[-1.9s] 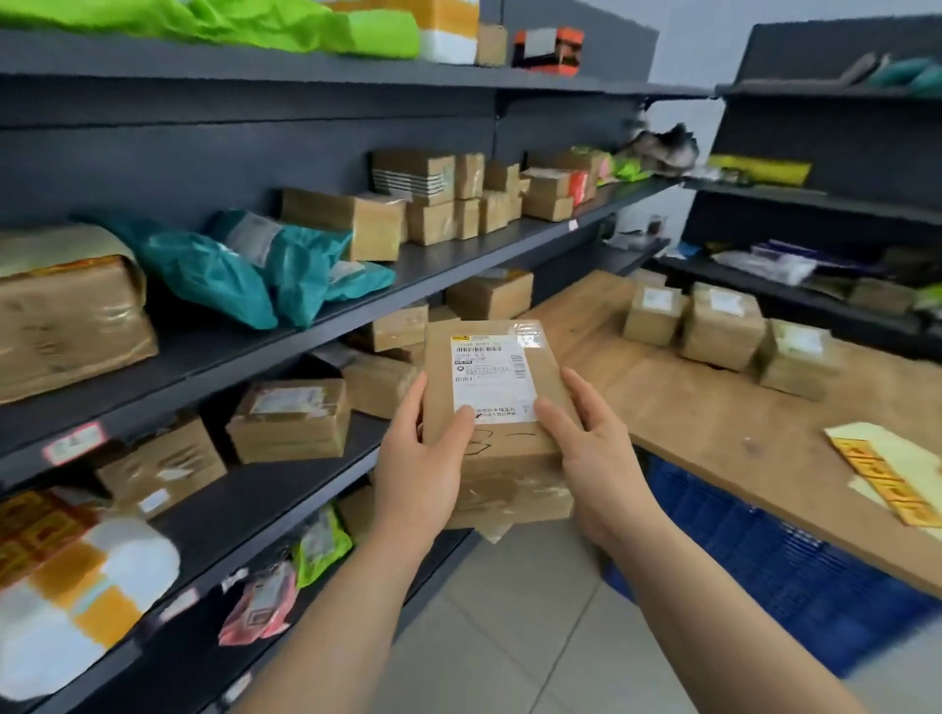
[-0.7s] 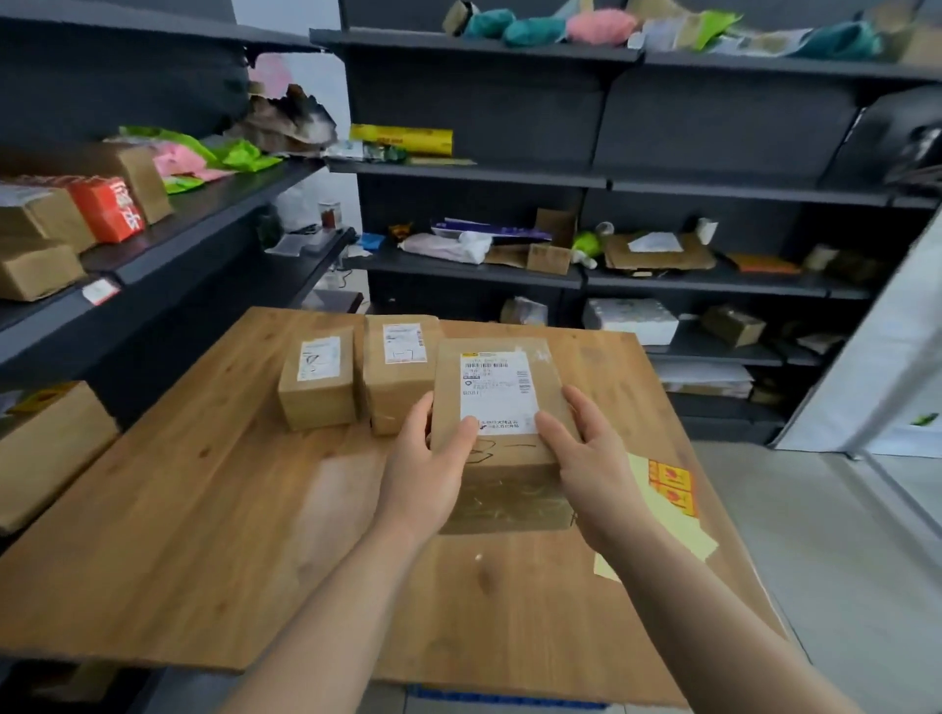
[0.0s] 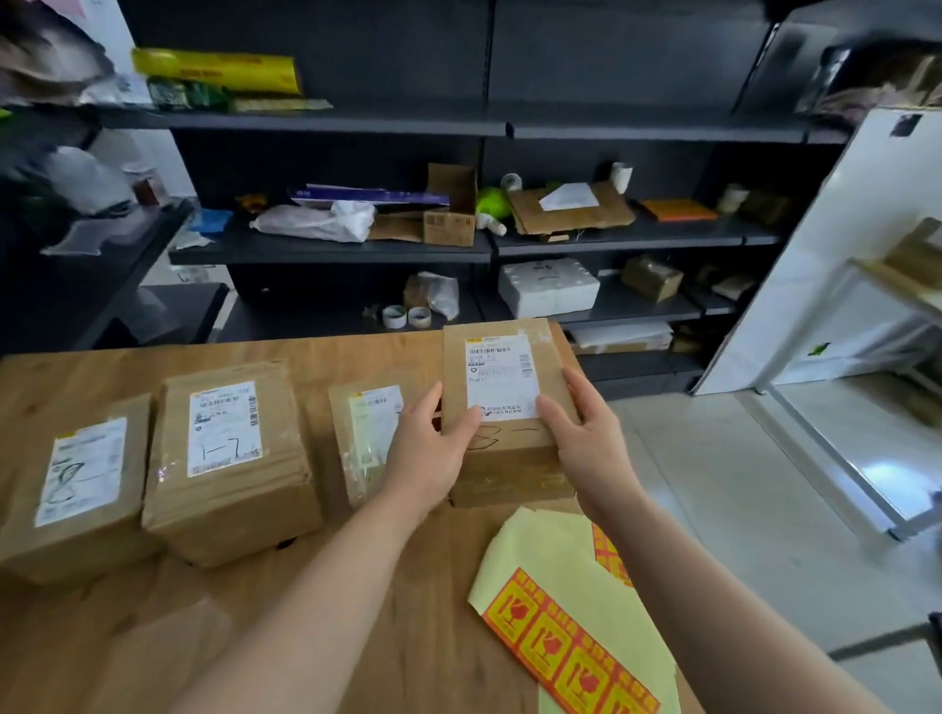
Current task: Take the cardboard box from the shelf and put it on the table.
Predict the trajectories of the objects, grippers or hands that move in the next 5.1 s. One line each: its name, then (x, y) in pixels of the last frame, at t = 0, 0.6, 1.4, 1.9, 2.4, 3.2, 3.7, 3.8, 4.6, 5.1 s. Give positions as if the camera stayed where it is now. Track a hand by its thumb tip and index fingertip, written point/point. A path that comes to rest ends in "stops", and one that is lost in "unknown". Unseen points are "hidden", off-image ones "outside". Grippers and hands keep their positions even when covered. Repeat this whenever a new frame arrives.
small taped cardboard box with yellow-cornered label: (506, 409) (476, 424) (476, 407) stops
left hand: (483, 404)/(466, 380) (467, 418)/(431, 399) (403, 443)/(389, 428) outside unknown
right hand: (543, 393)/(568, 363) (508, 403)/(520, 384) (449, 428)/(443, 404) outside unknown

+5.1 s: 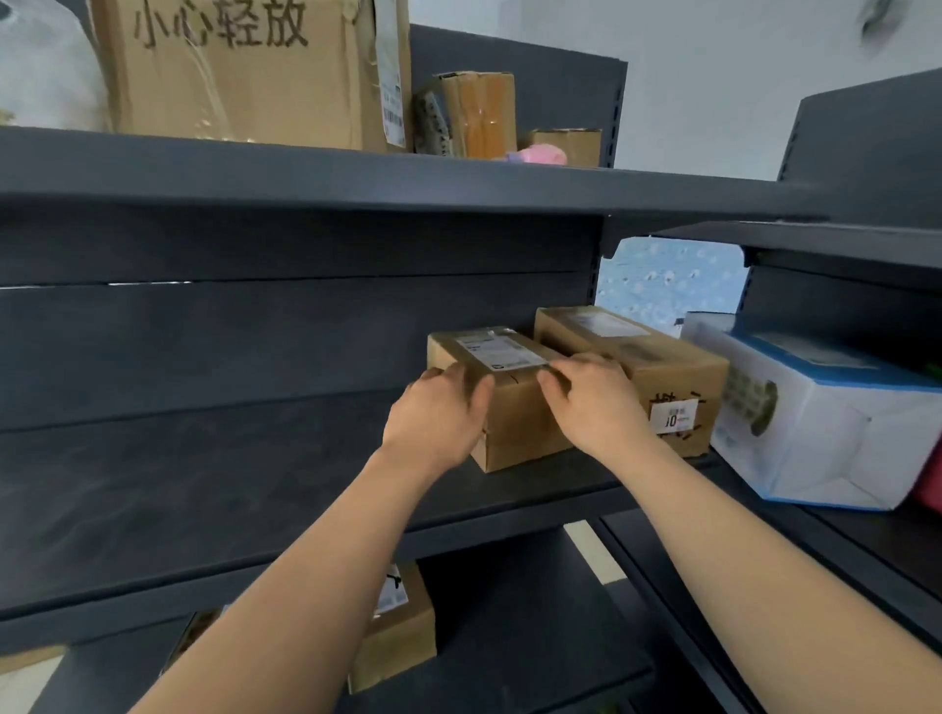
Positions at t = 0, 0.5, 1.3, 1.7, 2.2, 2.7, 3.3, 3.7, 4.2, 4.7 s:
small cardboard box with white label: (503, 395) (476, 393) (485, 426) (579, 623) hidden hidden hidden hidden hidden hidden
left hand: (489, 377)/(463, 378) (447, 353)/(435, 349) (448, 409)/(409, 373) (525, 642)/(480, 524) unknown
right hand: (541, 368)/(543, 367) (504, 353)/(506, 353) (526, 406)/(550, 370) (663, 630)/(697, 534) unknown

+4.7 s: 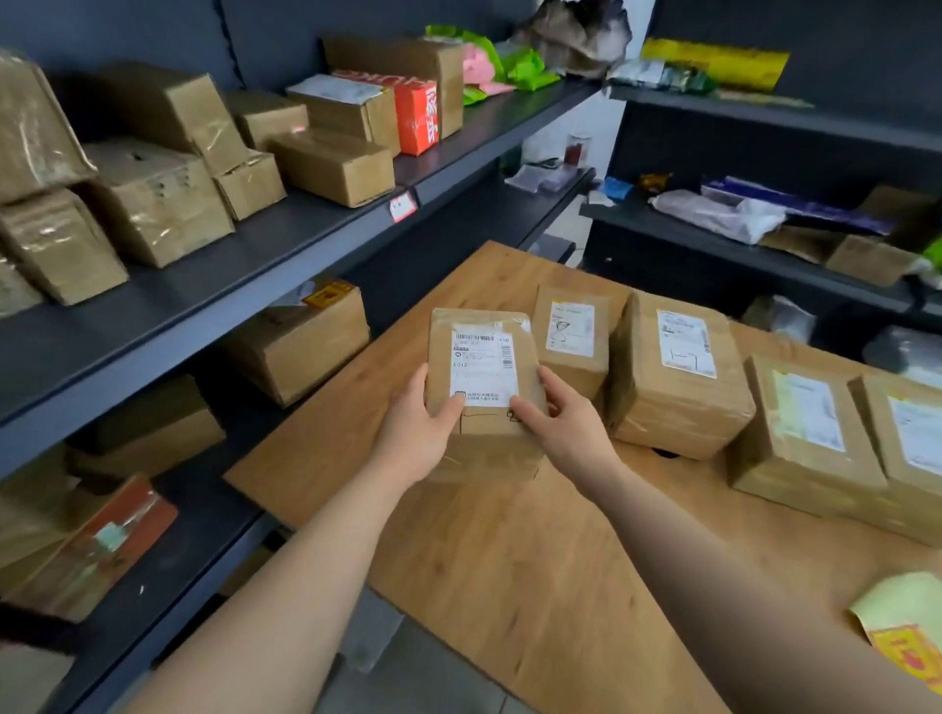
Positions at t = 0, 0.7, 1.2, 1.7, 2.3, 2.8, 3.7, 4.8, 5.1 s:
small cardboard box with white label: (484, 392) (471, 356) stops
left hand: (464, 388)/(432, 357) (448, 350)/(429, 325) (450, 335)/(448, 317) (448, 373)/(439, 340) outside unknown
right hand: (516, 395)/(530, 362) (485, 353)/(513, 335) (494, 352)/(503, 347) (488, 374)/(487, 345) outside/(165, 658) unknown

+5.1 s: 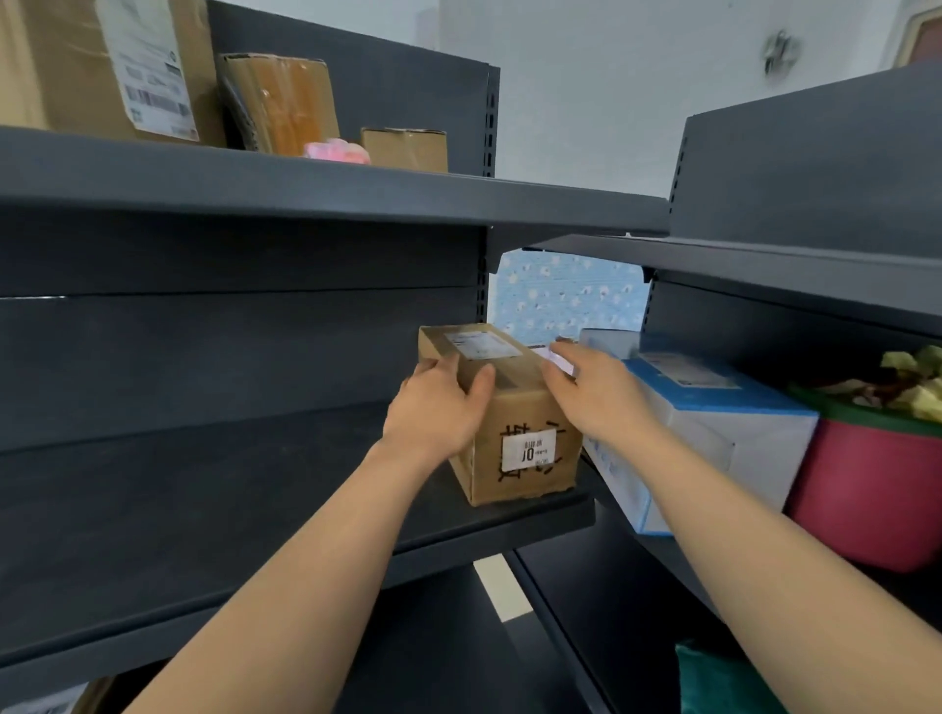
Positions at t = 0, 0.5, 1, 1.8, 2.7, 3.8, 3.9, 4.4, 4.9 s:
long cardboard box with barcode: (500, 411) (499, 398) (493, 483) hidden hidden hidden hidden hidden hidden
left hand: (489, 365)/(462, 359) (494, 364)/(467, 340) (479, 448)/(480, 382) unknown
right hand: (545, 358)/(550, 338) (532, 356)/(544, 340) (575, 434)/(616, 390) unknown

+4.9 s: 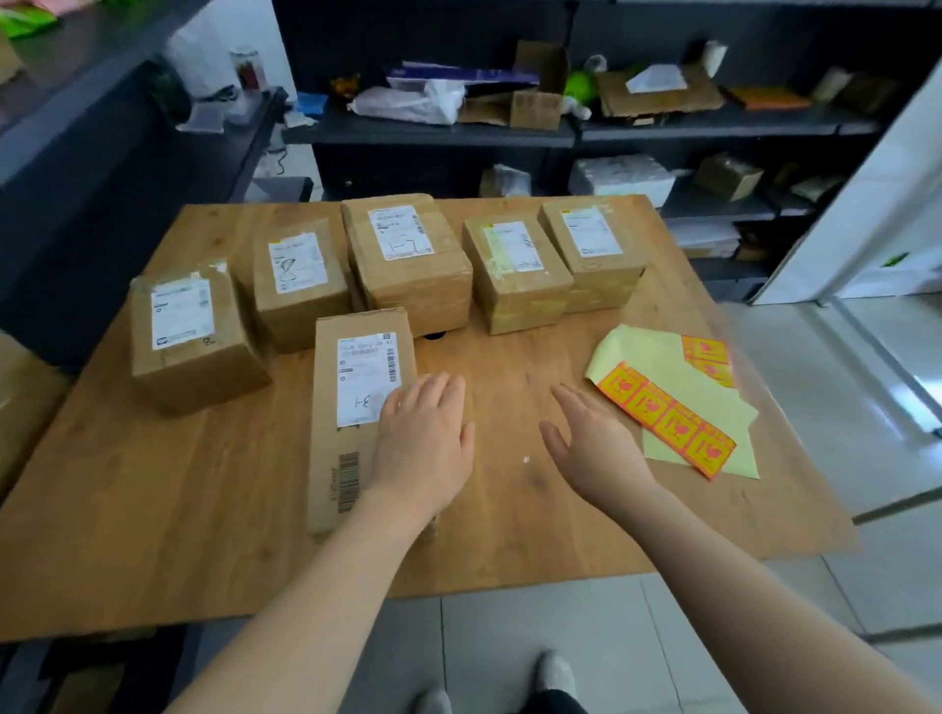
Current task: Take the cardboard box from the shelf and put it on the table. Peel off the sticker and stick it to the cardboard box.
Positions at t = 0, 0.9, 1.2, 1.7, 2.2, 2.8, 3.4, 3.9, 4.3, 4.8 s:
yellow backing sheet with a row of fragile stickers: (671, 399) (673, 394) (671, 390) (665, 410) (666, 414) (671, 413) (664, 412) (663, 415) (656, 416) (653, 423)
red and yellow fragile sticker: (623, 384) (625, 382) (628, 400) (631, 428) (637, 434) (640, 434) (636, 437) (637, 442) (647, 433) (662, 421)
left hand: (473, 412)/(462, 367) (609, 380)/(590, 365) (611, 407)/(603, 403) (619, 445)/(611, 444) (630, 451)/(624, 449) (634, 449)/(632, 447) (636, 457)/(634, 456) (614, 457)/(607, 452) (594, 452)/(609, 437) (606, 443)/(605, 435)
right hand: (543, 421)/(555, 382) (670, 418)/(665, 389) (674, 427)/(662, 400) (635, 452)/(633, 449) (635, 460)/(638, 459) (644, 457)/(641, 458) (642, 462)/(639, 465) (659, 447)/(656, 454) (674, 430)/(671, 440) (682, 419)/(679, 428)

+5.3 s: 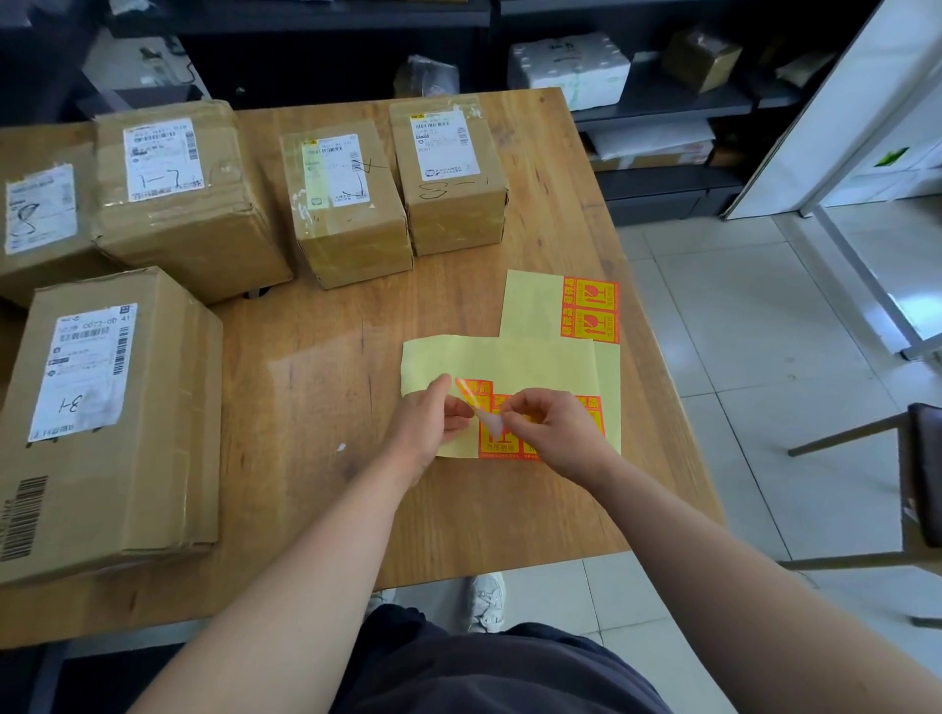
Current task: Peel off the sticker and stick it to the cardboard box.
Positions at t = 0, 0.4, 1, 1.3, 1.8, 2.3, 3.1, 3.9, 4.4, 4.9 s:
red and yellow fragile sticker: (478, 406) (462, 405) (366, 411) (207, 416) (90, 432) (112, 423) (112, 423) (123, 423) (116, 427) (106, 426)
left hand: (449, 375)/(475, 407) (459, 406)/(463, 413) (361, 419)/(361, 391) (199, 429)/(183, 410) (69, 419)/(57, 436) (85, 400)/(72, 430) (91, 401)/(52, 444) (96, 403)/(73, 434) (82, 430)/(89, 387) (77, 455)/(69, 384)
right hand: (500, 412)/(499, 420) (503, 407)/(493, 424) (388, 395)/(390, 401) (232, 397)/(237, 412) (126, 420)/(130, 448) (138, 404)/(142, 428) (134, 399)/(143, 422) (130, 409)/(156, 413) (126, 412)/(134, 377) (104, 430)/(112, 360)

